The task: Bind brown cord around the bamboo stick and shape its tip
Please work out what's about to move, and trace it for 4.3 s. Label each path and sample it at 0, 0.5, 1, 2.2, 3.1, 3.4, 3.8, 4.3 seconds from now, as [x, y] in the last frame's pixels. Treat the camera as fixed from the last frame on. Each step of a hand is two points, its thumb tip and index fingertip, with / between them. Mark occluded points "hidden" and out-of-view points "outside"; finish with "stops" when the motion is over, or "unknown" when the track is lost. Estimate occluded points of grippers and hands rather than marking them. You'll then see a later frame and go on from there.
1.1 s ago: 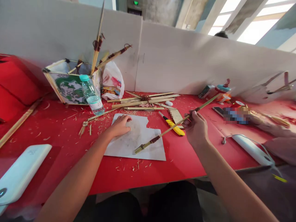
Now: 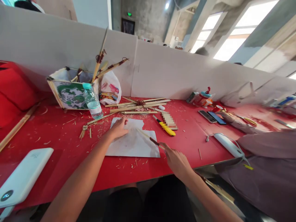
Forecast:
bamboo stick bound with brown cord: [181, 162] [175, 159] [172, 156] [172, 157] [170, 153] [175, 153] [172, 151] [172, 155]
left hand: [126, 130]/[128, 122] [127, 127]/[130, 123] [133, 121]/[134, 120] stops
right hand: [169, 153]/[161, 142] [166, 152]/[157, 144] [164, 152]/[156, 147] [164, 151]/[154, 145] [159, 146]/[151, 142] [167, 149]/[157, 144] [165, 147]/[155, 143] [164, 150]/[156, 146]

